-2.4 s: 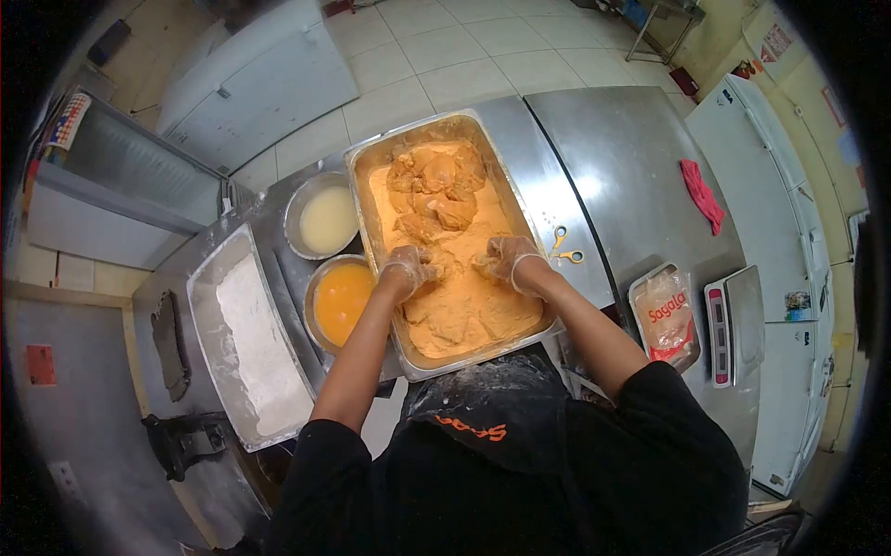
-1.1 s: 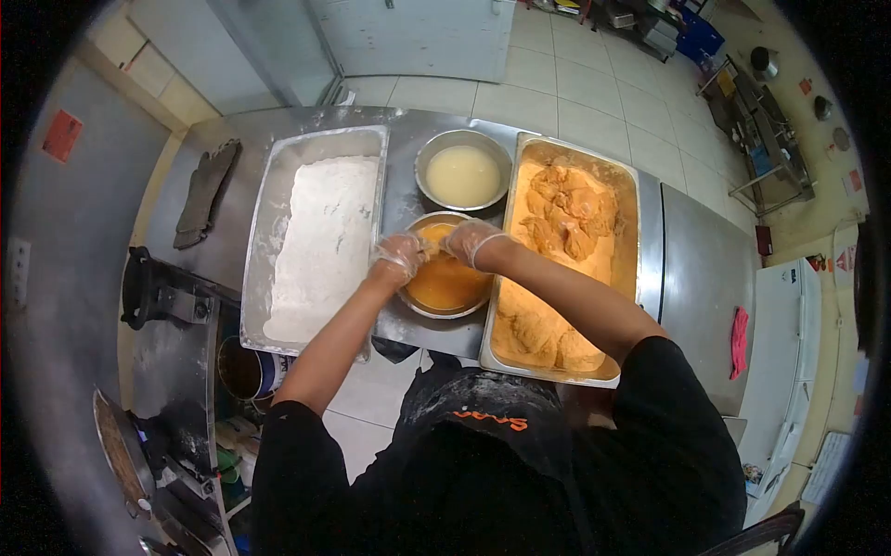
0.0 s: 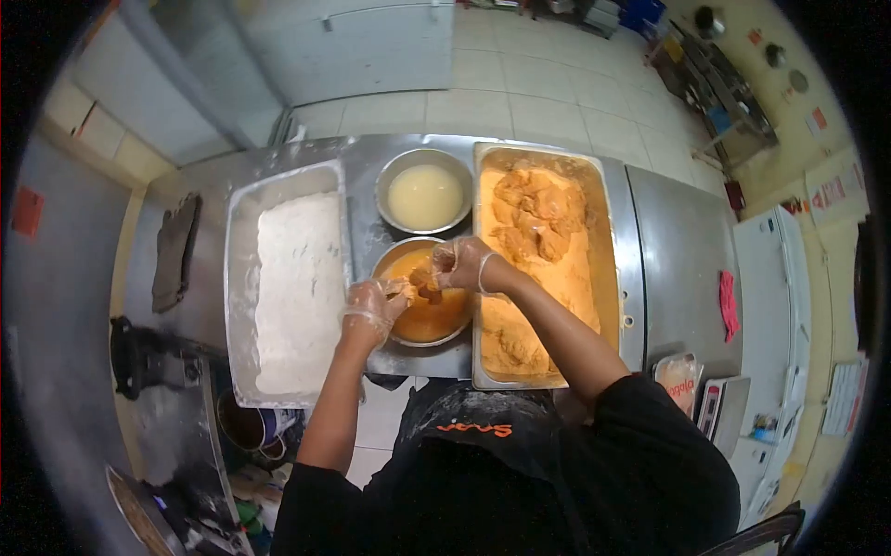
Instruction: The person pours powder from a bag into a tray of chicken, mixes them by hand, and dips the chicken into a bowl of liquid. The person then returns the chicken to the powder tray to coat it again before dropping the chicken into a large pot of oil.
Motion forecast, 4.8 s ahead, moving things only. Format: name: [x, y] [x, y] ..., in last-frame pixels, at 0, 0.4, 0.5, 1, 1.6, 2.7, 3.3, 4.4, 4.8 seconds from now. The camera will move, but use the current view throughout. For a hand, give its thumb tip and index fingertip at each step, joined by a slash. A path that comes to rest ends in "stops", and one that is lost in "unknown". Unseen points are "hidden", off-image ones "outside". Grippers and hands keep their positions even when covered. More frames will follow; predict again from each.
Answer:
breaded chicken piece: [409, 292] [494, 229] [529, 248] [529, 248] [529, 248] [529, 248] [529, 248] hidden hidden
breaded chicken piece: [427, 282] [538, 202] [562, 211] stops
breaded chicken piece: hidden hidden hidden hidden hidden [508, 289] [517, 296] [407, 270] [417, 316]
breaded chicken piece: hidden hidden hidden hidden hidden [551, 298] [550, 304] [428, 269] [435, 314]
left hand: [405, 291]/[393, 288] [494, 228]/[489, 215] [505, 255]/[503, 230] [510, 343]/[513, 315] [504, 316]/[508, 292] [520, 297]/[510, 273] [534, 292]/[525, 274] [407, 274]/[397, 265] [410, 317]/[406, 312]
right hand: [442, 278]/[447, 271] [578, 201]/[572, 181] [590, 230]/[585, 204] [587, 352]/[571, 322] [564, 317]/[553, 292] [578, 305]/[577, 292] [581, 304]/[579, 293] [437, 260]/[435, 254] [432, 312]/[434, 310]

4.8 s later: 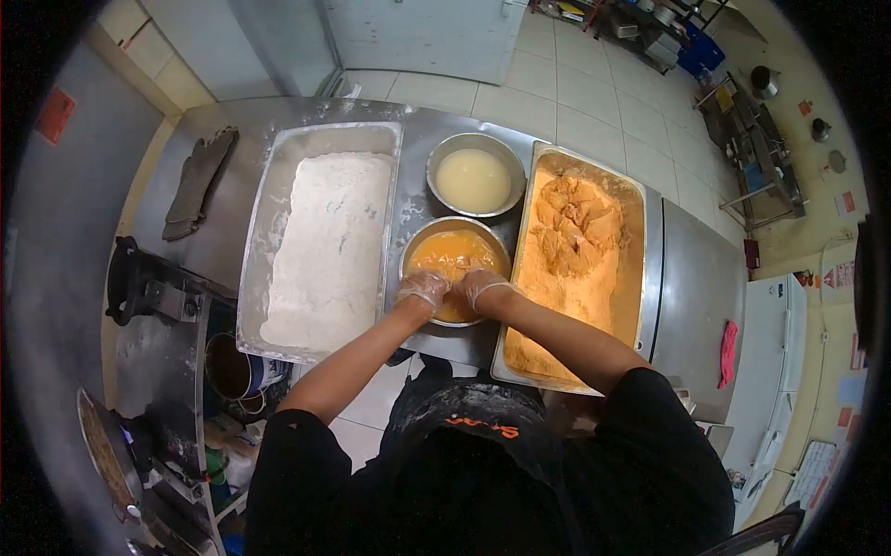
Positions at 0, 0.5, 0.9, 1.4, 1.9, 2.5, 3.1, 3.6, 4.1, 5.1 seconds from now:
breaded chicken piece: [441, 296] [436, 267] [546, 243] [565, 255] stops
breaded chicken piece: [459, 297] [466, 272] [586, 219] [611, 262] stops
breaded chicken piece: hidden hidden hidden hidden hidden hidden hidden hidden [552, 324] [568, 310]
breaded chicken piece: hidden hidden hidden hidden hidden hidden hidden hidden [567, 340] [590, 325]
left hand: [439, 294]/[435, 288] [441, 259]/[438, 251] [567, 237]/[561, 215] [533, 351]/[538, 309] [542, 349]/[531, 304] [528, 341]/[524, 324] [516, 340]/[518, 326] [534, 338]/[524, 323] [547, 336]/[539, 318] [565, 304]/[556, 293]
right hand: [464, 293]/[464, 292] [486, 257]/[484, 250] [625, 233]/[625, 217] [571, 356]/[569, 332] [566, 361]/[567, 337] [571, 360]/[574, 338] [576, 365]/[576, 336] [577, 356]/[580, 348] [583, 355]/[583, 339] [620, 321]/[627, 318]

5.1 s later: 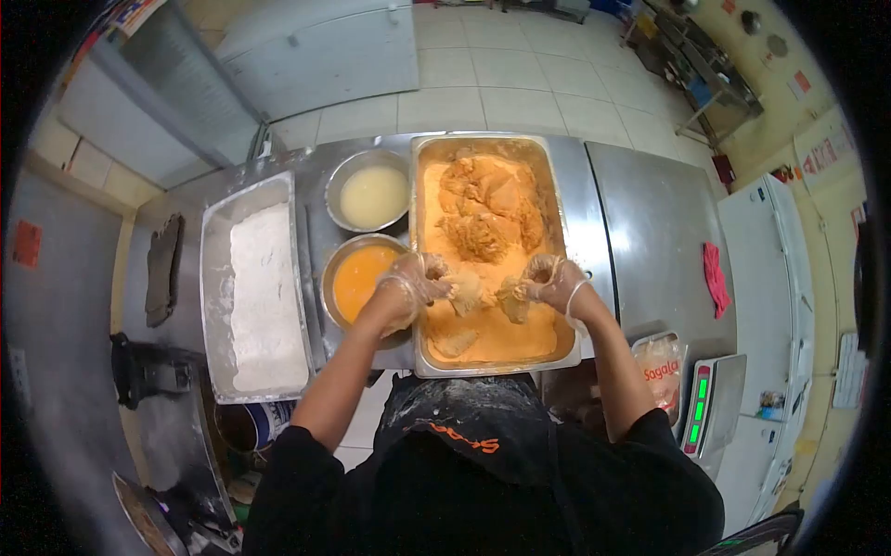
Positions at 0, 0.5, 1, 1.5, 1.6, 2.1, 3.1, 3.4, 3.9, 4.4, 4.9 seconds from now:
breaded chicken piece: [464, 293] [349, 268] [364, 303] [349, 288] [344, 289] [434, 251] [457, 273] stops
breaded chicken piece: [514, 299] [368, 261] [390, 298] [377, 282] [374, 283] [477, 204] [499, 203] stops
left hand: [449, 289]/[442, 280] [344, 273]/[338, 267] [359, 301]/[358, 301] [338, 289]/[334, 286] [334, 287]/[329, 285] [410, 239]/[411, 220] [472, 350]/[467, 310] [470, 341]/[463, 323] [472, 324]/[462, 307] [463, 323]/[454, 316] [460, 312]/[451, 306]
right hand: [522, 288]/[532, 283] [367, 271]/[366, 263] [382, 303]/[387, 301] [373, 276]/[371, 272] [369, 274]/[370, 268] [494, 192]/[494, 187] [517, 337]/[504, 306] [528, 320]/[516, 285] [519, 296]/[527, 276] stops

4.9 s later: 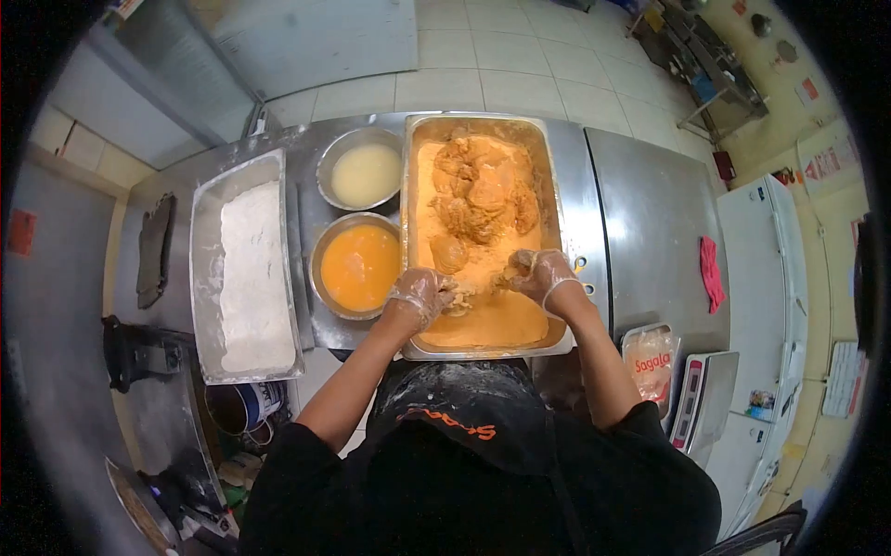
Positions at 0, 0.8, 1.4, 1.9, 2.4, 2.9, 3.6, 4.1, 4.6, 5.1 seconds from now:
breaded chicken piece: [458, 295] [337, 270] [335, 267] [350, 252] hidden hidden hidden hidden hidden hidden
breaded chicken piece: [507, 278] [359, 260] [349, 262] [372, 247] hidden hidden hidden hidden hidden hidden
long-handled mesh strainer: hidden hidden hidden hidden hidden outside outside outside outside [94, 484]
left hand: [449, 294]/[441, 287] [338, 272]/[331, 271] [331, 264]/[326, 266] [343, 257]/[333, 259] [422, 360]/[414, 356] outside outside outside outside outside
right hand: [514, 280]/[519, 262] [364, 256]/[367, 257] [359, 259]/[360, 248] [391, 241]/[402, 227] [485, 214]/[483, 229] outside outside outside outside [113, 507]/[111, 503]

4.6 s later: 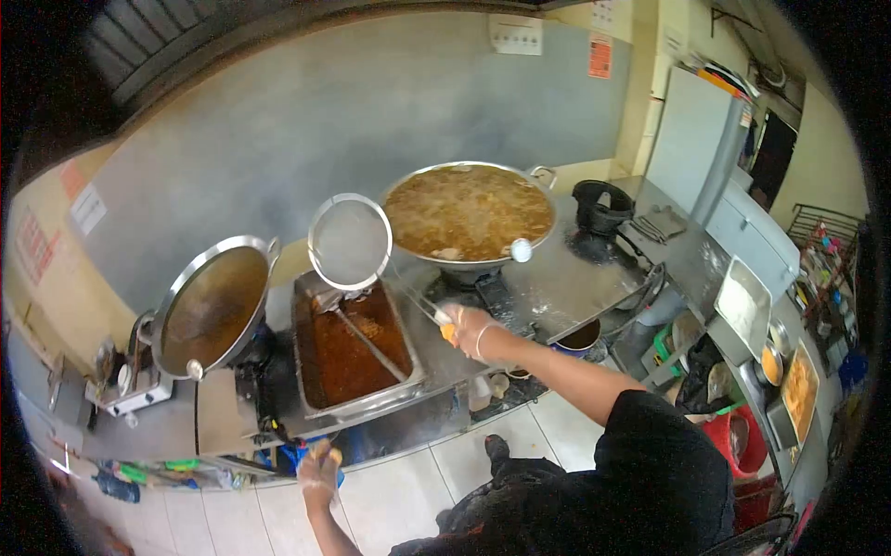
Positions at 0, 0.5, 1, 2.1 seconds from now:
long-handled mesh strainer: [349, 242] [495, 134] hidden hidden
round dial thermometer: [521, 250] [521, 250] [522, 251] [488, 262]
left hand: [333, 458]/[328, 448] [504, 261]/[490, 254] [516, 248]/[503, 254] [481, 258]/[470, 264]
right hand: [451, 334]/[446, 322] [576, 170]/[572, 167] [588, 191]/[585, 195] [539, 207]/[528, 211]

